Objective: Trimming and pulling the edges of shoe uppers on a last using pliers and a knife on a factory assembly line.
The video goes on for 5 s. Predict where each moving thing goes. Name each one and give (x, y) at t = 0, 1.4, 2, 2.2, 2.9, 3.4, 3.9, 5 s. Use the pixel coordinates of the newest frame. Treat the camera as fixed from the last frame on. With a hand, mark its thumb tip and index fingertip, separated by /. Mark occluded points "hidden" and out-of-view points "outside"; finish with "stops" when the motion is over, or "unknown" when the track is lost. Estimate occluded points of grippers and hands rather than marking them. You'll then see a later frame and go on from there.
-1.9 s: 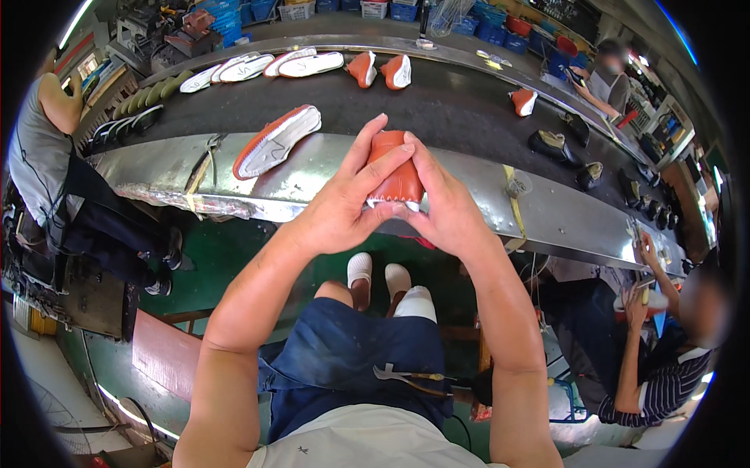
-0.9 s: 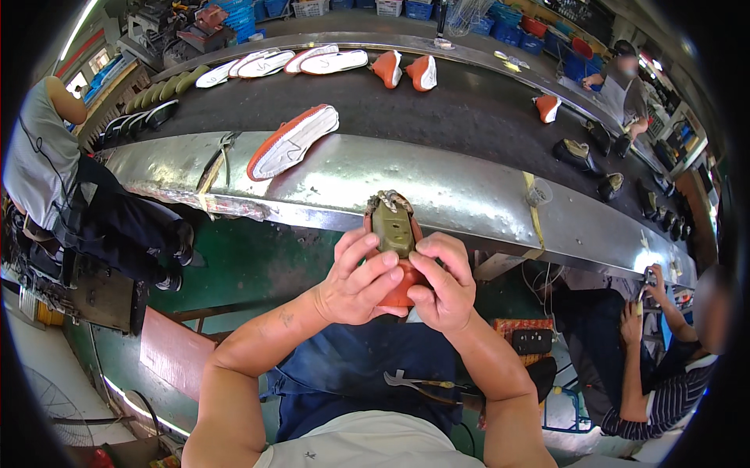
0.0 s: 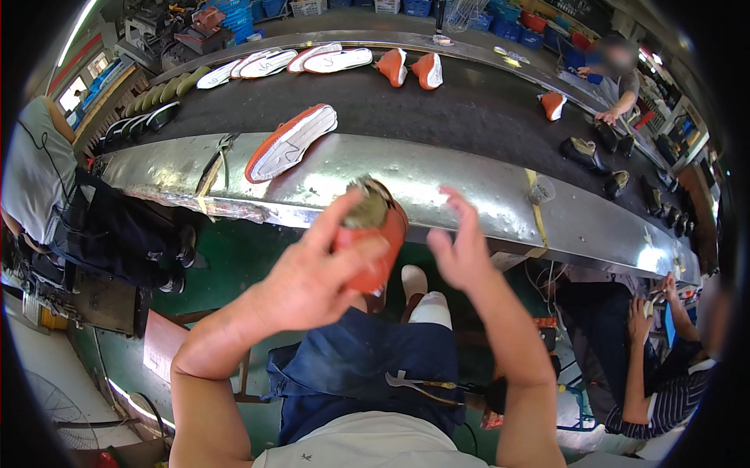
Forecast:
orange shoe on a green last: (370, 238) (417, 118) stops
orange shoe with white underside: (291, 143) (312, 133) (290, 149) (312, 274) (370, 348) (367, 346) (364, 343) (379, 343)
metal lasting pliers: (420, 385) (420, 385) (420, 385) (420, 385) (418, 360) (398, 341) (395, 335) (412, 296)
left hand: (354, 284)/(383, 243) (330, 122)/(324, 101) (300, 171)/(291, 117) (311, 266)/(290, 215) (374, 325)/(381, 293) (366, 311)/(369, 288) (360, 314)/(368, 291) (364, 354)/(361, 322)
right hand: (434, 232)/(455, 198) (482, 209)/(500, 194) (486, 205)/(499, 196) (465, 255)/(477, 236) (420, 391)/(420, 381) (393, 361)/(388, 359) (401, 355)/(404, 343) (397, 322)/(405, 317)

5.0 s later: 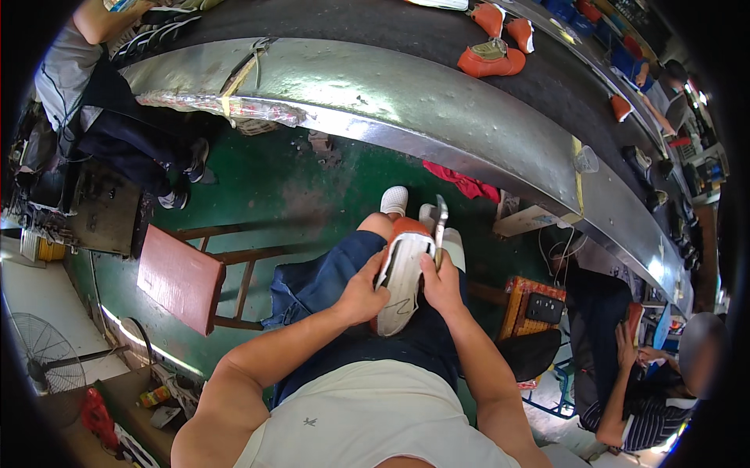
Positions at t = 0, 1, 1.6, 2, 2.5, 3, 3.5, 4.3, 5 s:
orange shoe with white underside: (402, 276) (424, 286) (424, 280) (429, 278) (429, 277) (433, 276) (428, 286) (427, 295) (417, 290)
metal lasting pliers: (439, 232) (432, 310) (430, 308) (451, 286) (445, 273) (453, 292) (476, 303) (452, 303) (430, 302)
left hand: (382, 287)/(382, 251) (409, 280)/(418, 272) (400, 263)/(408, 269) (416, 281)/(424, 256) (420, 298)/(428, 267) (408, 319)/(412, 266) (460, 251)/(454, 241) (421, 279)/(410, 284) (424, 268)/(426, 263)
right hand: (422, 257)/(428, 254) (446, 334)/(452, 323) (443, 330)/(448, 313) (460, 311)/(466, 298) (451, 290)/(456, 287) (458, 311)/(455, 318) (465, 327)/(465, 319) (459, 326)/(460, 316) (426, 325)/(426, 324)

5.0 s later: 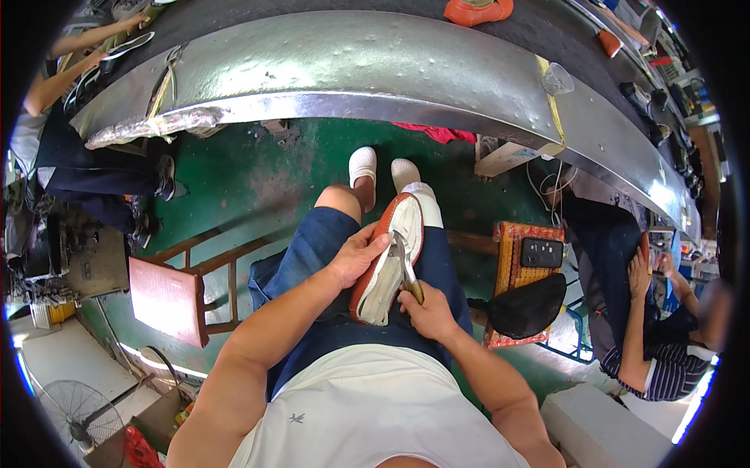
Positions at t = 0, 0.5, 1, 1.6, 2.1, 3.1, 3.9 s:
orange shoe with white underside: (388, 259) (393, 261) (391, 263) (391, 262) (397, 262) (395, 260) (396, 157)
metal lasting pliers: (407, 268) (450, 250) (442, 252) (416, 296) (414, 314) (416, 286) (422, 286)
left hand: (388, 234)/(394, 226) (408, 241)/(400, 229) (409, 250)/(397, 233) (406, 251)/(397, 235) (402, 273)/(389, 230) (386, 306)/(373, 244) (351, 148)/(415, 156)
right hand: (404, 295)/(406, 293) (452, 271)/(445, 281) (444, 276)/(450, 287) (425, 317)/(430, 305) (434, 335)/(434, 323) (429, 311)/(433, 308) (429, 301)/(439, 274)

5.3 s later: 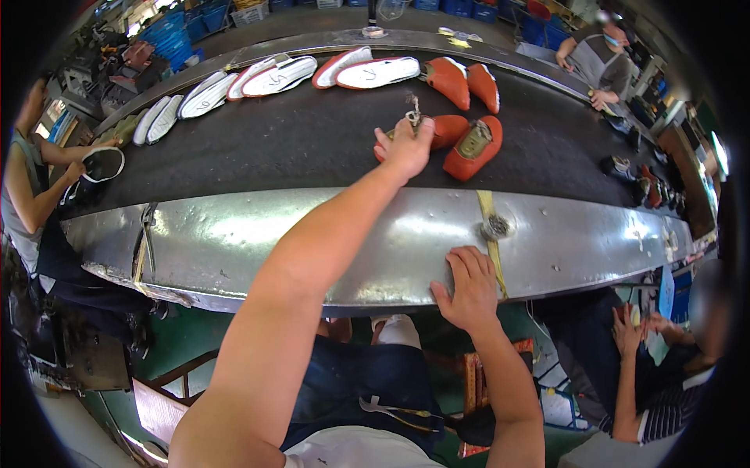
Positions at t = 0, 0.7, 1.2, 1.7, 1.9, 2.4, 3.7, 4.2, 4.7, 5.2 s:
metal lasting pliers: (395, 413) (395, 413) (395, 413) (395, 413) (395, 413) (389, 421) (383, 308) (368, 304) (402, 341) (387, 398)
orange shoe with white underside: (279, 77) (286, 75) (289, 77) (237, 177) (217, 245) (231, 250) (325, 457) (335, 427) (332, 425) outside
orange shoe with white underside: (254, 74) (254, 74) (268, 66) (220, 154) (199, 212) stops
left hand: (422, 117)/(405, 118) (266, 90)/(241, 84) (277, 90)/(259, 88) (222, 192)/(202, 195) (212, 279)/(189, 250) (269, 204)/(255, 169) (346, 384)/(346, 366) (341, 361)/(332, 353) (344, 364)/(350, 349) (310, 423)/(306, 394)
right hand: (433, 284)/(448, 257) (448, 291)/(465, 270) (444, 288)/(459, 271) (439, 279)/(450, 259) (435, 296)/(444, 280) (386, 457)/(399, 433) (358, 384)/(365, 368) (354, 359)/(361, 347) (377, 393)/(379, 389) (363, 463)/(363, 454)

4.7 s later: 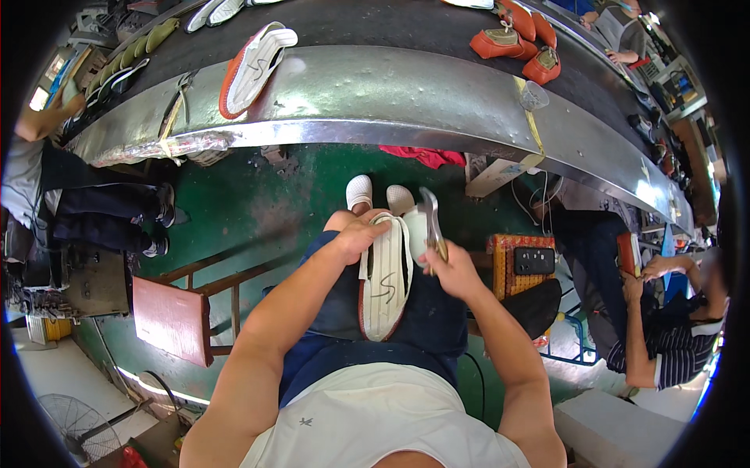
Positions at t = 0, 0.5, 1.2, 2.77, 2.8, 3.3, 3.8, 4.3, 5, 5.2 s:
metal lasting pliers: (434, 227) (419, 284) (414, 265) (431, 253) (429, 254) (450, 245) (450, 223) (445, 258) (455, 279) (429, 307)
orange shoe with white underside: (384, 276) (370, 286) (371, 288) (395, 297) (395, 300) (399, 305) (402, 280) stops
left hand: (389, 224)/(392, 214) (367, 262)/(367, 222) (363, 252)/(366, 223) (370, 344)/(354, 290) (368, 346)/(354, 294) (363, 304)/(353, 292) (368, 246)/(363, 233) (388, 269)/(379, 274) (390, 322)/(383, 269) (390, 321)/(371, 271)
right hand: (426, 252)/(425, 252) (422, 322)/(418, 315) (413, 299)/(414, 291) (403, 319)/(403, 262) (405, 322)/(403, 263) (419, 321)/(410, 275) (419, 280)/(416, 258) (416, 289)/(418, 275) (443, 311)/(445, 294) (445, 327)/(441, 297)

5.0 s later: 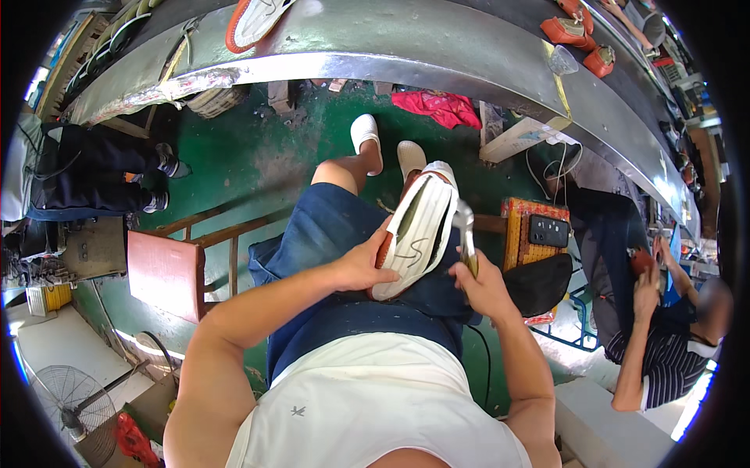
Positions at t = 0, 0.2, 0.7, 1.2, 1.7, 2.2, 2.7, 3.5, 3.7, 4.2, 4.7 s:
metal lasting pliers: (466, 240) (437, 267) (415, 263) (433, 230) (447, 205) (434, 222) (422, 240) (452, 253) (440, 245) (420, 242) (427, 232)
orange shoe with white underside: (416, 233) (416, 233) (414, 225) (413, 221) (416, 224) (417, 224) (409, 227) (407, 228) (410, 230) (401, 227) (403, 228)
left hand: (397, 279)/(393, 220) (397, 278)/(380, 222) (380, 216)/(386, 214) (395, 233)/(395, 203) (405, 239)/(418, 209) (404, 263)/(419, 228) (393, 268)/(378, 220) (404, 221)/(397, 211) (395, 226)/(394, 221) (394, 207)/(403, 195) (402, 214)/(399, 184)
right hand: (455, 271)/(457, 254) (457, 289)/(454, 255) (429, 289)/(433, 270) (444, 254)/(449, 241) (448, 236)/(453, 224) (440, 239)/(450, 238) (433, 262)/(441, 262) (455, 281)/(454, 265) (449, 273)/(450, 245) (421, 266)/(428, 259) (423, 258)/(418, 255)

